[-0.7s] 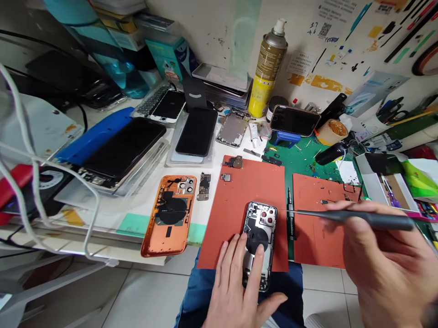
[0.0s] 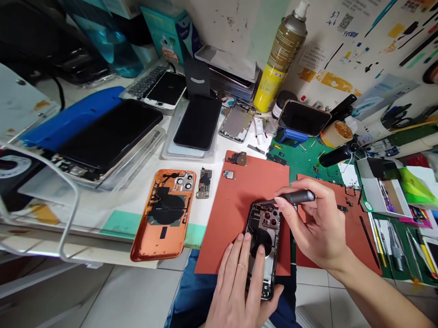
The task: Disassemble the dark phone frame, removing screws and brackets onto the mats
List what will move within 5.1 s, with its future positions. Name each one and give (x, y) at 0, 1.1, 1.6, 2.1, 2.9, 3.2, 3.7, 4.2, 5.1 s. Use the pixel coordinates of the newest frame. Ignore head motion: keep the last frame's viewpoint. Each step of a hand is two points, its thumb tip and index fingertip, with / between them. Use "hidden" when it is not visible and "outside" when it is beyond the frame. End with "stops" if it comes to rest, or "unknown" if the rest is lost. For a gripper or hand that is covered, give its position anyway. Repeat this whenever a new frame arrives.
gray precision screwdriver: (291, 198) (272, 195) (269, 194) (271, 192) (276, 192) (276, 193) (319, 193) (364, 228) (386, 262)
left hand: (272, 280)/(262, 249) (273, 280)/(262, 248) (275, 281)/(262, 248) (276, 282)/(263, 249) (289, 288)/(269, 248) (287, 287)/(270, 248) (285, 292)/(270, 249) (318, 232)/(318, 237) (308, 187)/(303, 184)
right hand: (280, 201)/(290, 186) (263, 196)/(269, 199) (261, 198)/(268, 199) (263, 199)/(263, 197) (269, 196)/(268, 192) (268, 199)/(270, 191) (315, 188)/(325, 185) (384, 221)/(371, 217) (395, 261)/(392, 257)

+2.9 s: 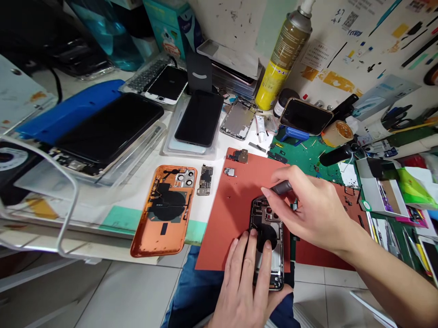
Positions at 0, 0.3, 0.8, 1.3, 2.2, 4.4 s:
gray precision screwdriver: (279, 190) (279, 190) (320, 191) (364, 226) (384, 260) (372, 266)
left hand: (288, 284)/(269, 245) (286, 283)/(270, 245) (285, 288)/(270, 246) (319, 229)/(319, 234) (308, 186)/(303, 183) (310, 198)/(311, 190)
right hand: (271, 193)/(271, 189) (270, 196)/(273, 188) (317, 186)/(327, 183) (384, 219)/(371, 215) (392, 258)/(389, 254) (376, 266)/(378, 257)

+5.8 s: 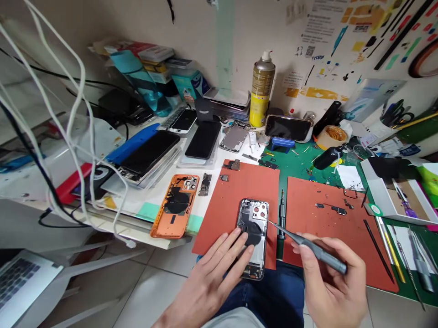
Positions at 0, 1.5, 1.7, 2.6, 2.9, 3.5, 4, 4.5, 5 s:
dark phone frame: (252, 238) (234, 239) (235, 239) (235, 237) (235, 237) (235, 238) (235, 239) (237, 238) (249, 234)
gray precision screwdriver: (311, 247) (281, 226) (279, 224) (278, 222) (276, 221) (275, 221) (276, 219) (290, 223) (314, 235)
left hand: (234, 266)/(254, 249) (224, 255)/(241, 235) (225, 258)/(240, 237) (224, 257)/(239, 236) (223, 256)/(239, 237) (221, 256)/(238, 238) (223, 257)/(238, 238) (229, 259)/(243, 242) (265, 220)/(272, 221)
right hand: (299, 250)/(321, 240) (272, 229)/(281, 217) (270, 227)/(279, 216) (269, 220)/(273, 217) (269, 223)/(271, 214) (270, 222)/(272, 213) (272, 222)/(275, 214) (284, 221)/(292, 218) (324, 227)/(324, 228)

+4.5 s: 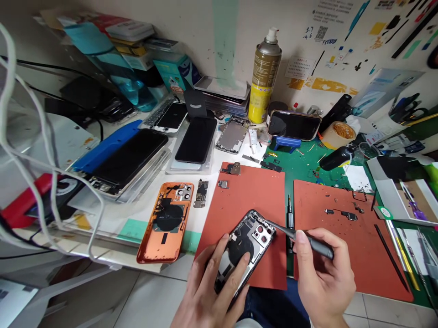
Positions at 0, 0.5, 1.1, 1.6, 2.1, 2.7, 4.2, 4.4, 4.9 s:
dark phone frame: (242, 254) (260, 257) (260, 257) (260, 257) (260, 257) (244, 255) stops
gray precision screwdriver: (305, 240) (333, 253) (376, 274) (374, 273) (368, 272) (295, 247) (290, 245) stops
left hand: (235, 280)/(250, 261) (278, 240)/(287, 241) (305, 191)/(303, 192) (304, 189)/(299, 187) (279, 214)/(275, 200) (234, 284)/(235, 249) (234, 286)/(232, 251) stops
right hand: (298, 237)/(307, 233) (346, 246)/(342, 243) (394, 274)/(385, 269) (392, 272)/(382, 269) (379, 270)/(379, 269) (284, 246)/(293, 239) (280, 246)/(286, 237) (280, 245)/(287, 236) (281, 242)/(288, 235)

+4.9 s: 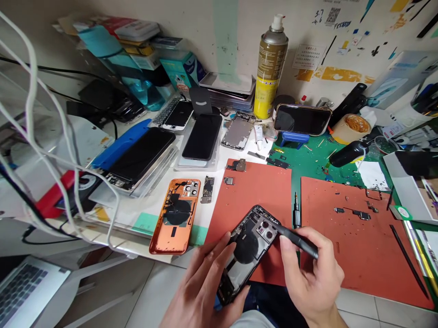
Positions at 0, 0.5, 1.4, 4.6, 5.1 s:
gray precision screwdriver: (295, 240) (298, 240) (350, 255) hidden hidden
left hand: (238, 277)/(235, 245) (237, 277)/(235, 245) (298, 229)/(303, 240) unknown
right hand: (286, 239)/(294, 233) (286, 237)/(296, 233) (362, 252)/(358, 248) outside unknown

